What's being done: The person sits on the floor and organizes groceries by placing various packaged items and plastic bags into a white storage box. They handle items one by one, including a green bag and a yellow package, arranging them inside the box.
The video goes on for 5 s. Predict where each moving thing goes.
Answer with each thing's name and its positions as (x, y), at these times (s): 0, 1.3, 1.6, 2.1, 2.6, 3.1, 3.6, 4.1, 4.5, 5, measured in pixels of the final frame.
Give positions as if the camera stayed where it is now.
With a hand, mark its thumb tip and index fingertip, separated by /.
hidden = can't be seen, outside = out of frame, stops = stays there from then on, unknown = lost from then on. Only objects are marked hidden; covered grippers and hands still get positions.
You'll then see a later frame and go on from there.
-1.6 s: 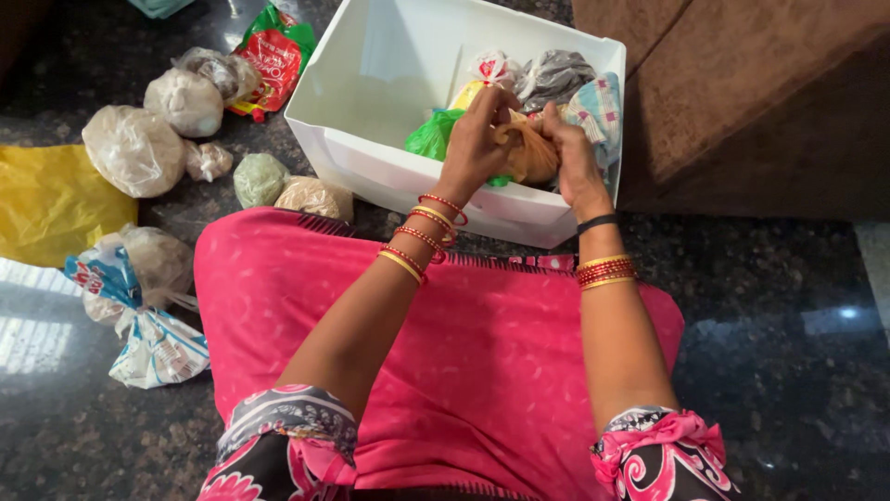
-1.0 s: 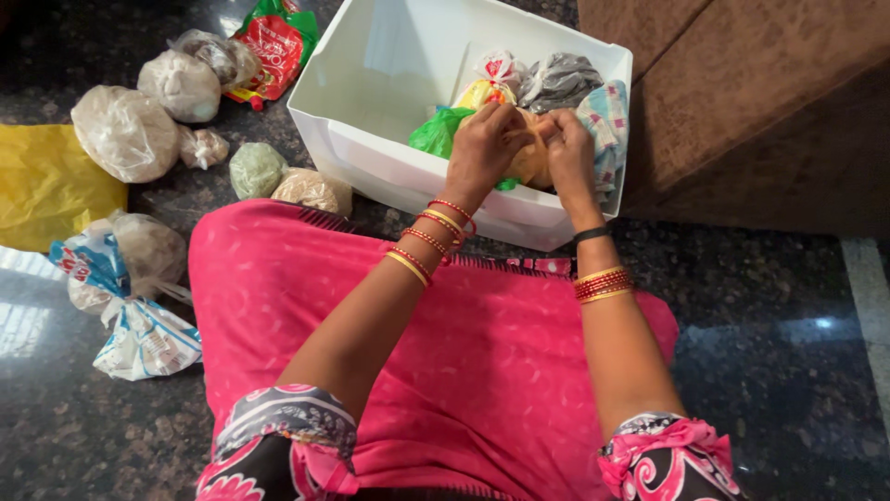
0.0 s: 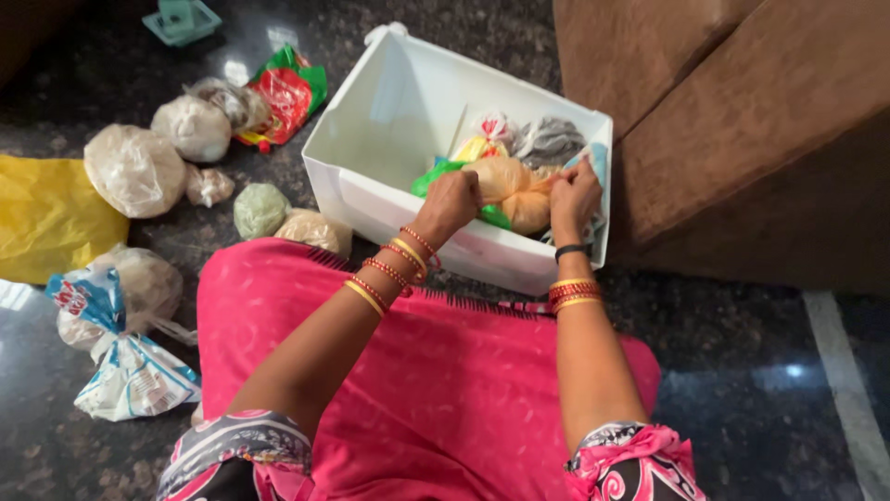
left hand: (478, 194)/(475, 192) (498, 141)/(508, 152) (514, 156)/(520, 153) (509, 180)/(508, 166) (514, 175)/(502, 177) (510, 177)/(504, 182) (514, 186)/(505, 182) (510, 172)/(511, 177) (500, 183)/(493, 174) (515, 218)/(522, 175)
right hand: (566, 171)/(572, 172) (542, 156)/(547, 162) (524, 146)/(527, 151) (524, 155)/(528, 151) (519, 178)/(527, 175) (516, 174)/(520, 174) (516, 175)/(522, 172) (514, 179)/(519, 176) (528, 179)/(532, 182) (570, 190)/(600, 172)

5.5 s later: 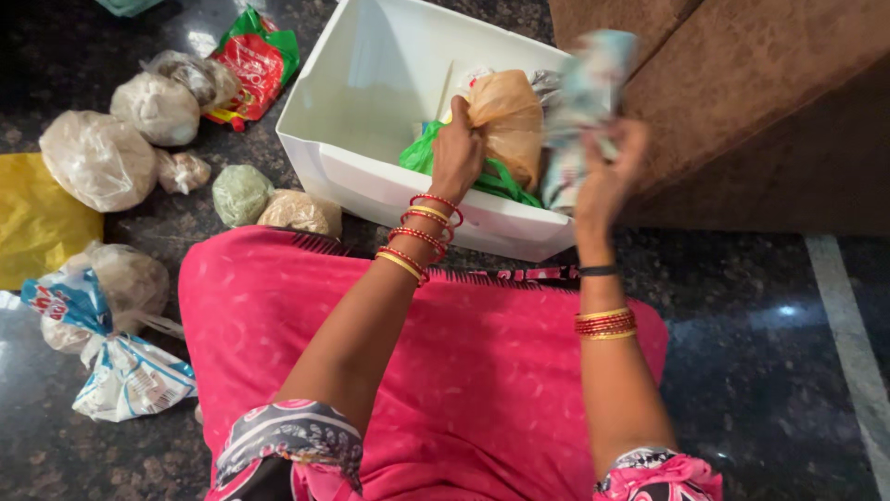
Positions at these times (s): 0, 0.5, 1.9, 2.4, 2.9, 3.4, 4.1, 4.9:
orange plastic bag of groceries: (506, 122) (511, 118) (516, 114) (510, 105) (473, 138) (493, 108) (496, 117) (493, 111)
blue and white checked cloth: (584, 111) (535, 83) (566, 124) (561, 59) (503, 100) (534, 79) (537, 111) (536, 120)
left hand: (475, 128)/(463, 107) (479, 128)/(475, 99) (486, 120)/(485, 99) (480, 115)/(486, 120) (451, 89)/(486, 83) (471, 93)/(484, 79) (483, 104)/(477, 83) (483, 97)/(467, 82)
right hand: (580, 133)/(601, 131) (545, 59)/(542, 62) (555, 63)/(536, 66) (509, 129)/(558, 60) (488, 126)/(488, 97) (540, 101)/(546, 83) (537, 76)/(539, 77) (537, 95)/(535, 91)

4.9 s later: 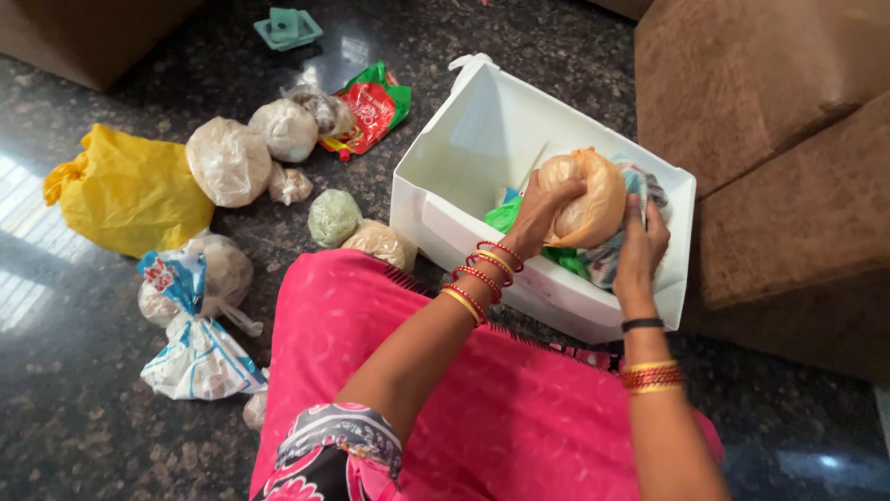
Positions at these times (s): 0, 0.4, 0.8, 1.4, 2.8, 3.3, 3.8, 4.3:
orange plastic bag of groceries: (584, 198) (560, 201) (596, 212) (605, 225) (586, 204) (582, 185) (573, 177) (571, 202)
blue and white checked cloth: (624, 216) (594, 183) (639, 249) (650, 243) (644, 231) (640, 222) (590, 206) (621, 203)
left hand: (580, 184)/(564, 167) (571, 187)/(572, 170) (598, 219)/(581, 173) (602, 252)/(595, 194) (575, 200)/(564, 171) (552, 175)/(567, 169) (554, 175)/(563, 173) (577, 188)/(584, 176)
right hand: (632, 195)/(628, 190) (592, 170)/(606, 165) (664, 210)/(655, 216) (654, 207)/(664, 198) (649, 225)/(666, 216) (631, 223)/(657, 212) (584, 236)/(595, 223) (619, 213)/(627, 196)

